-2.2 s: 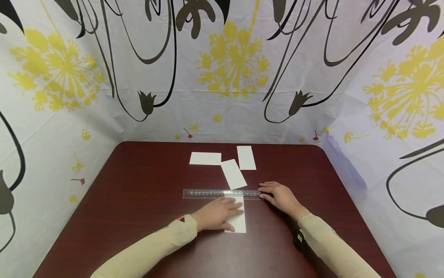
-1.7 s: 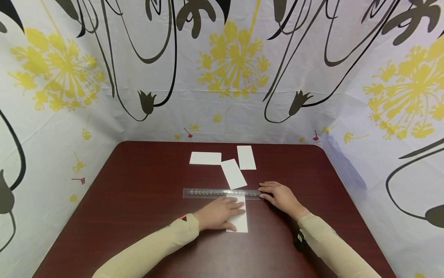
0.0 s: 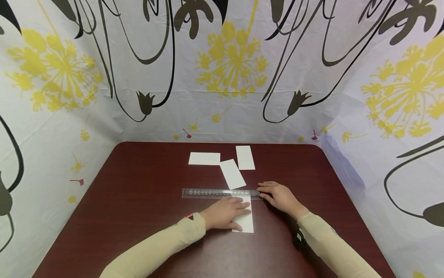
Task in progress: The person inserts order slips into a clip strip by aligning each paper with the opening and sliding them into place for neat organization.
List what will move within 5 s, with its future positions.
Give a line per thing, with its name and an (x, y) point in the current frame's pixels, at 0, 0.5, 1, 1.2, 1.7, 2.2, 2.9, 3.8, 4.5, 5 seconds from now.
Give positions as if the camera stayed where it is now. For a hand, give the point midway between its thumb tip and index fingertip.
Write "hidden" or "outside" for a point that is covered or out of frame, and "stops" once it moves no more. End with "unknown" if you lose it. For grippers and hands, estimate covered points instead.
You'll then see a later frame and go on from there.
white paper order slip: (242, 212) (244, 212) (245, 212) (246, 212) (249, 212) (251, 212) stops
left hand: (251, 221) (253, 221) (255, 221) (256, 221) (258, 221) (261, 221) (263, 221) (262, 219) (249, 199) (234, 180)

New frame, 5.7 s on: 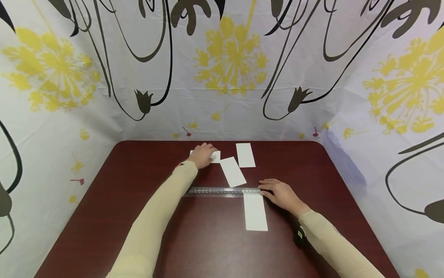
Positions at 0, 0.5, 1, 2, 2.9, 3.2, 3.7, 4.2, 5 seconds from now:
left hand: (219, 155) (214, 152) (212, 153) (212, 154) (212, 154) (212, 154) (211, 154) (209, 151) (205, 147)

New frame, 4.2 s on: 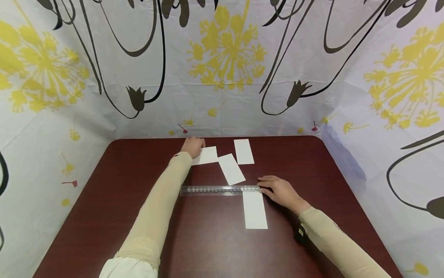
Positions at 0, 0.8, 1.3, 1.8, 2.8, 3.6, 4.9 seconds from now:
white paper order slip: (202, 156) (199, 154) (196, 156) (189, 158) (174, 168) (166, 179) (162, 197)
left hand: (206, 148) (202, 145) (197, 146) (192, 149) (172, 160) (162, 173) (157, 194)

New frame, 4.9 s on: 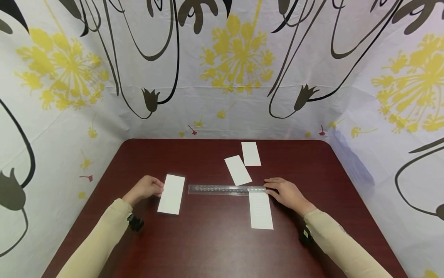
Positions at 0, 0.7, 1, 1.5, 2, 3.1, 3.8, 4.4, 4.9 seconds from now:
white paper order slip: (171, 194) (173, 204) (174, 204) (179, 205) (184, 205) (186, 205) stops
left hand: (167, 191) (168, 199) (170, 200) (175, 201) (179, 201) (181, 201) (187, 197) (193, 213) (196, 214)

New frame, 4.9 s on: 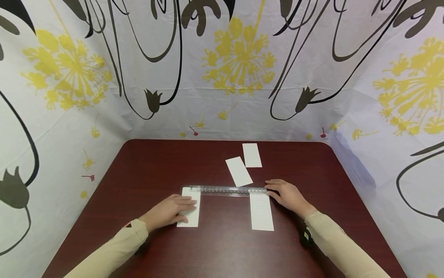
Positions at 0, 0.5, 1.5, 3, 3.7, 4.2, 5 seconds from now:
white paper order slip: (189, 207) (194, 206) (199, 207) (206, 206) (211, 206) stops
left hand: (196, 214) (200, 214) (205, 215) (212, 215) (217, 215) unknown

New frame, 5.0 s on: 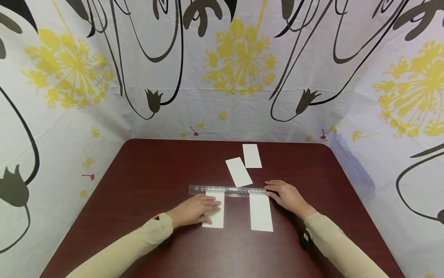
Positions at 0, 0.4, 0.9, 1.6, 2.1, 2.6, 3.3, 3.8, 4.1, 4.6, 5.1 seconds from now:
white paper order slip: (214, 207) (216, 207) (219, 208) (223, 208) (225, 208) (229, 209) (231, 208) (234, 208) (236, 209) (237, 209) (240, 209)

